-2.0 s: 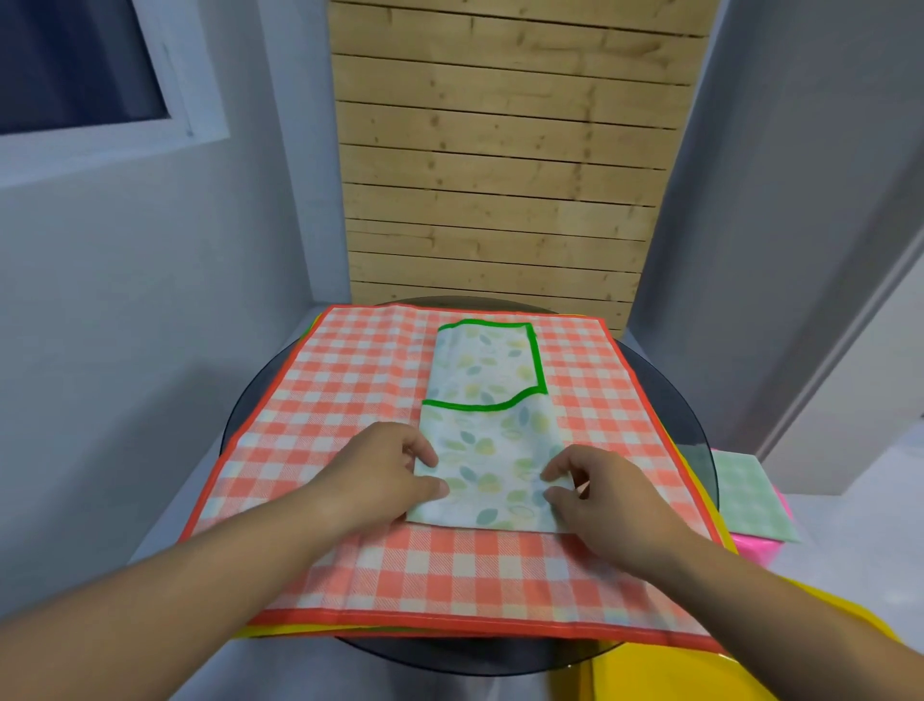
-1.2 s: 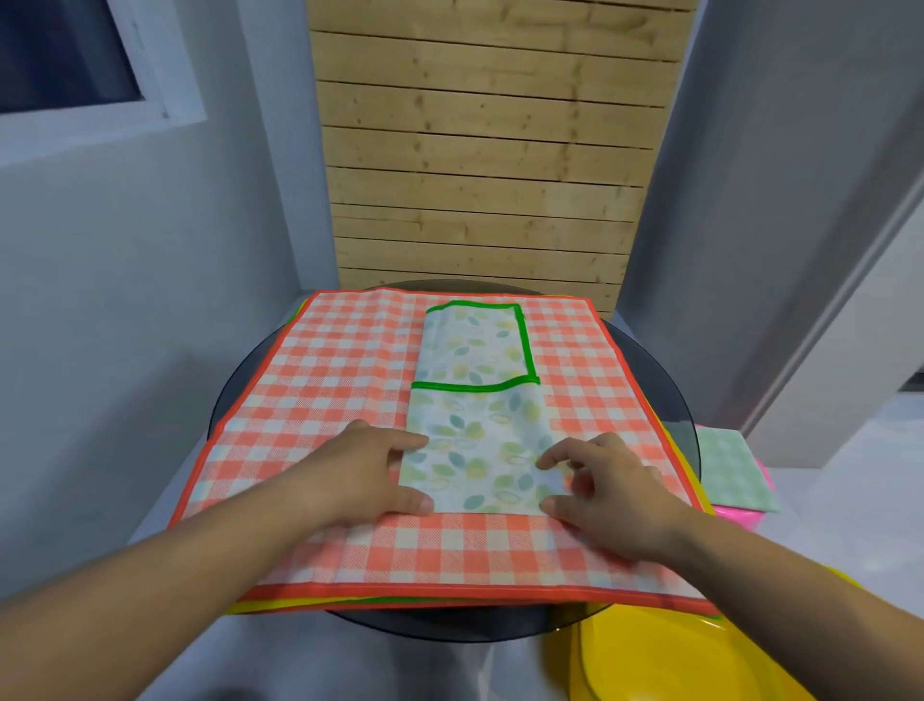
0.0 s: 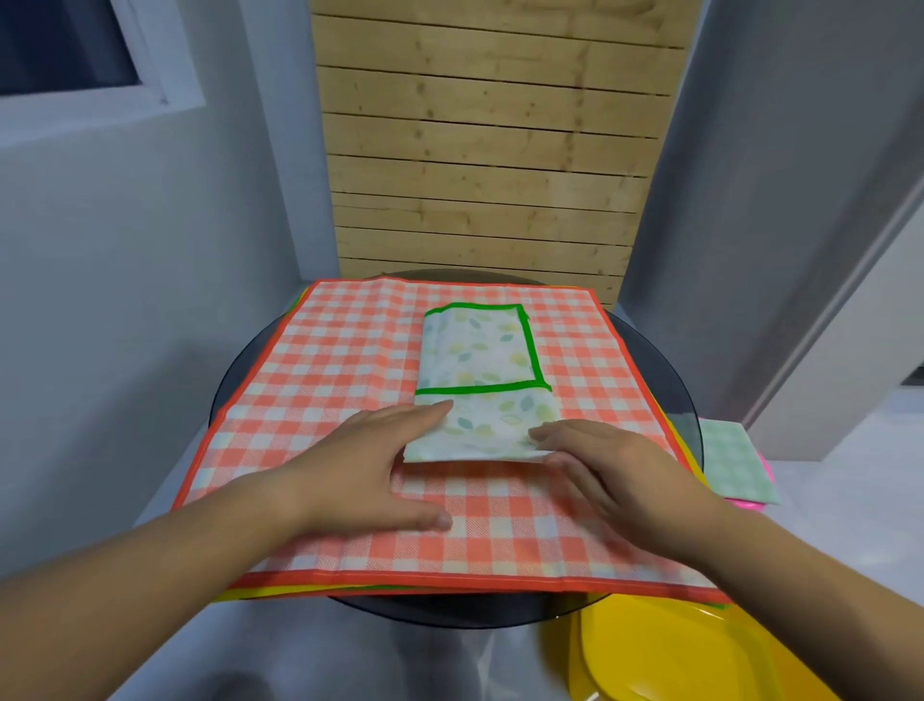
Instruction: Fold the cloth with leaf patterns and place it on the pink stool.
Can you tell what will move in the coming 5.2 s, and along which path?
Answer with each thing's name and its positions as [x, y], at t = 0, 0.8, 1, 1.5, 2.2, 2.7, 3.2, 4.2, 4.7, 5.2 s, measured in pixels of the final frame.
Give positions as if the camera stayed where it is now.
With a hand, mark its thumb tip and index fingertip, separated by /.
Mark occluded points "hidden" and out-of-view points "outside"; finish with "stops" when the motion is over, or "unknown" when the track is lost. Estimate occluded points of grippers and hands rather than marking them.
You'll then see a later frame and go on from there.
leaf-patterned cloth: [482, 384] [494, 369] [494, 375] [490, 393] [488, 397] [489, 397] [492, 404] [487, 397] [518, 388] [850, 433]
left hand: [452, 523]/[461, 399] [438, 399]/[446, 399] [435, 403]/[426, 381] [456, 414]/[435, 378] [467, 418]/[443, 395] [423, 422]/[437, 389] [484, 384]/[483, 348] [455, 374]/[402, 350] [474, 382]/[437, 358] [792, 431]/[798, 408]
right hand: [554, 454]/[527, 448] [542, 408]/[540, 385] [538, 412]/[552, 381] [525, 421]/[535, 391] [521, 420]/[536, 398] [553, 424]/[534, 406] [503, 384]/[500, 351] [556, 381]/[570, 373] [575, 388]/[590, 372] outside/[913, 440]

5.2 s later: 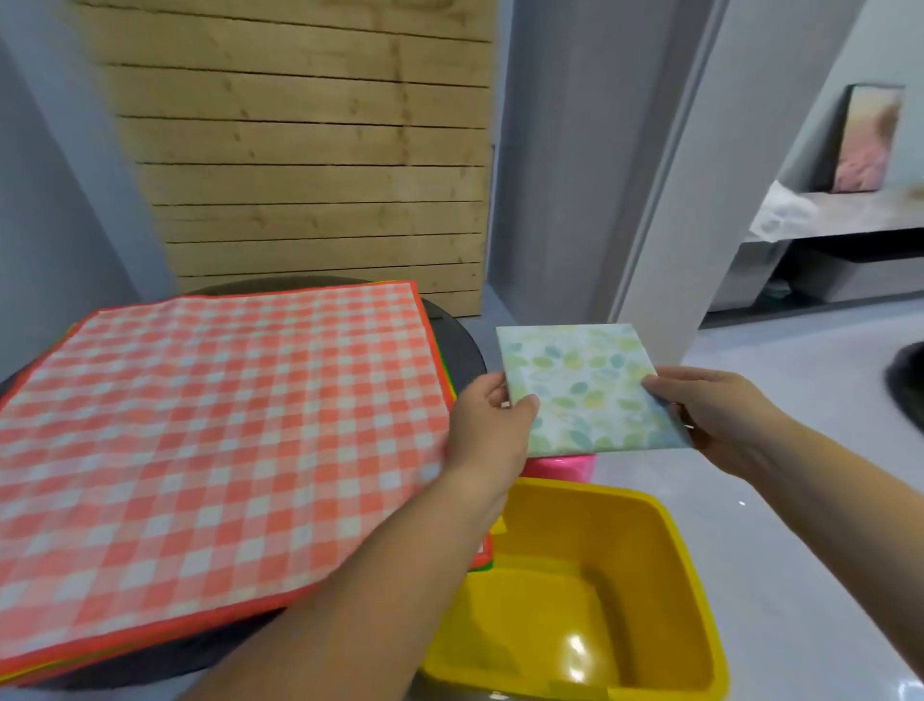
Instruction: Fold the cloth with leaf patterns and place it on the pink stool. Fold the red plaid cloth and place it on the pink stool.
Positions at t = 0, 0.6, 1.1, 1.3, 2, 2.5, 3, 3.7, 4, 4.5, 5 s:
leaf-patterned cloth: [585, 387] [577, 421] [550, 411] stops
red plaid cloth: [231, 434] [231, 434] [231, 434] [231, 434] [231, 434] [231, 434] [231, 434] [285, 415] [288, 413] [276, 399] [309, 371]
left hand: [532, 395]/[531, 373] [549, 437]/[542, 417] [523, 427]/[518, 412] [524, 431]/[518, 418] [563, 447]/[545, 425] [577, 477]/[573, 448] [174, 592]/[185, 539] [144, 645]/[186, 544] [135, 635]/[171, 548] [80, 532]/[99, 543] [118, 296]/[140, 312]
right hand: [645, 384]/[641, 383] [616, 415]/[613, 412] [587, 402]/[588, 403] [585, 407]/[586, 408] [621, 403]/[615, 413] [554, 367]/[542, 396] [247, 534]/[256, 518] [207, 620]/[220, 579] [209, 585]/[224, 581] [200, 514]/[217, 514] [269, 293]/[272, 302]

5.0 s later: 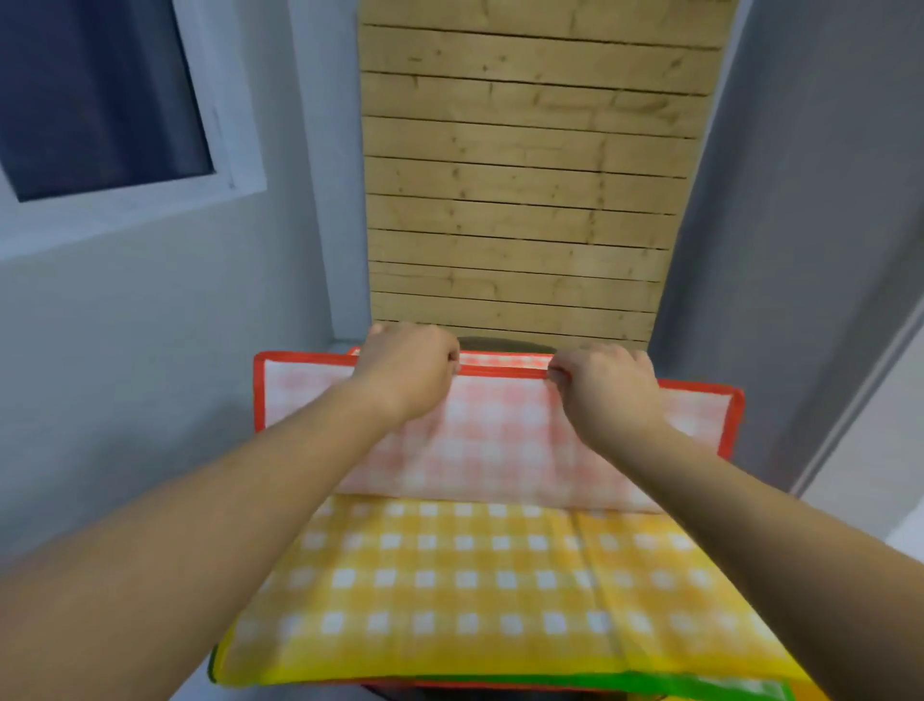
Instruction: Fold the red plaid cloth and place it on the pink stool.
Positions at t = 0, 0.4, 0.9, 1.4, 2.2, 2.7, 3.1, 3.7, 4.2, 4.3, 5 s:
red plaid cloth: [498, 426] [489, 437] [482, 436] [492, 430] [488, 424] [482, 428] [483, 440] [484, 452] [488, 447] [495, 443] [486, 447]
left hand: [445, 352]/[450, 367] [444, 400]/[444, 412] [448, 400]/[450, 403] [453, 463]/[461, 437] [462, 458]/[464, 429] [501, 461]/[484, 430] [492, 434]/[477, 407] [492, 431]/[477, 401] [491, 431]/[476, 401] [492, 432]/[476, 403] [480, 482]/[474, 463]
right hand: [560, 367]/[554, 374] [525, 400]/[535, 413] [484, 423]/[496, 414] [465, 472]/[479, 432] [571, 478]/[586, 439] [598, 450]/[607, 439] [509, 362]/[510, 363] [511, 353]/[514, 345] [509, 338]/[510, 340] [509, 333]/[512, 335] [529, 467]/[532, 469]

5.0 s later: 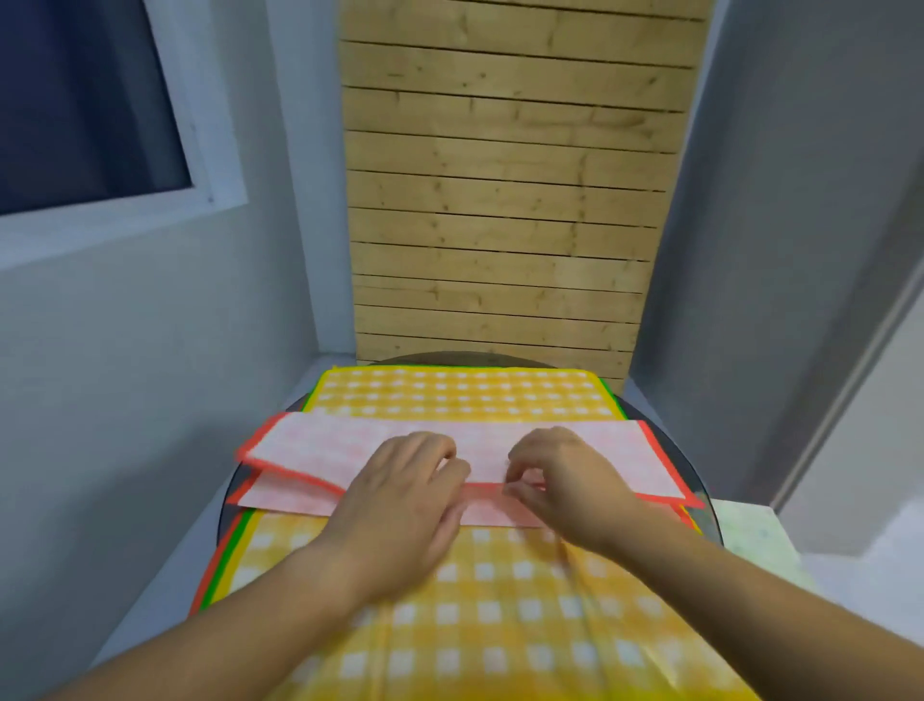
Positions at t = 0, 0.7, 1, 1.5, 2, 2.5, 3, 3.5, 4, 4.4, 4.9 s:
red plaid cloth: [469, 463] [467, 475] [476, 514] [478, 515] [477, 522] [475, 520] [457, 524] [465, 523] [448, 522] [489, 516] [494, 528]
left hand: [454, 506]/[449, 486] [446, 519]/[453, 489] [463, 571]/[473, 505] [471, 532]/[459, 518] [437, 485]/[400, 446] [423, 474]/[407, 431] [477, 506]/[465, 455] [464, 481]/[451, 458] [437, 461]/[417, 462] [439, 495]/[416, 454] [491, 651]/[498, 559]
right hand: [506, 489]/[509, 490] [508, 521]/[501, 525] [524, 574]/[520, 584] [504, 498]/[496, 466] [506, 498]/[497, 460] [502, 499]/[496, 463] [576, 485]/[588, 451] [567, 485]/[574, 474] [535, 512]/[533, 514] [537, 533]/[531, 542] [522, 689]/[513, 638]

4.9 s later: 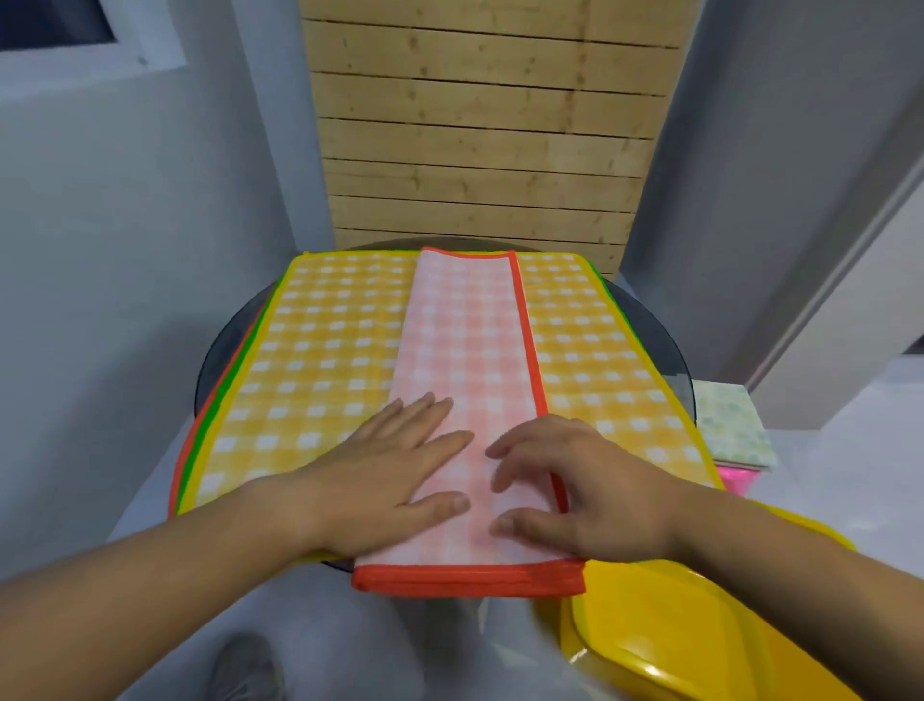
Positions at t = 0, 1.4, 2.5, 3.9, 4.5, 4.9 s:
red plaid cloth: [469, 390] [457, 360] [472, 363] stops
left hand: [465, 496]/[475, 422] [310, 290]/[398, 340] [411, 390]/[401, 397] [462, 431]/[425, 393] [426, 442]/[421, 388] [445, 461]/[446, 398]
right hand: [493, 522]/[486, 484] [518, 413]/[517, 418] [536, 384]/[549, 342] [472, 439]/[513, 404] [538, 449]/[537, 404] [515, 462]/[518, 426]

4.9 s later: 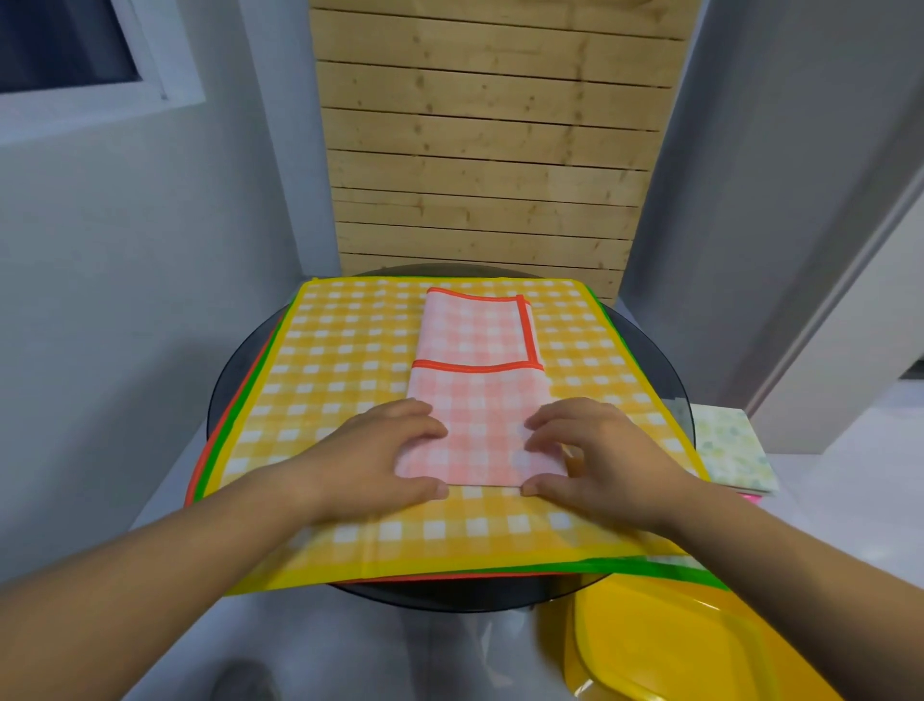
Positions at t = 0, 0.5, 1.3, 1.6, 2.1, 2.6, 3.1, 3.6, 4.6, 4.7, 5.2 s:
red plaid cloth: [478, 383] [477, 381] [486, 364] [506, 351] [504, 360] [500, 383] [500, 383] [501, 386] [502, 382] [502, 385] [574, 386]
left hand: [452, 482]/[452, 420] [453, 490]/[453, 421] [449, 444]/[455, 388] [452, 382]/[454, 378] [462, 379]/[447, 355] [481, 391]/[453, 345] [492, 416]/[473, 372] [456, 423]/[469, 382] [434, 381]/[429, 373] [432, 385]/[429, 376] [493, 390]/[505, 374]
right hand: [519, 484]/[522, 448] [521, 474]/[539, 468] [568, 347]/[541, 356] [566, 299]/[559, 308] [558, 386]/[571, 342] [525, 412]/[547, 384] [522, 415]/[544, 386] [565, 427]/[548, 397] [557, 385]/[561, 369] [561, 393]/[556, 371] [651, 405]/[636, 367]

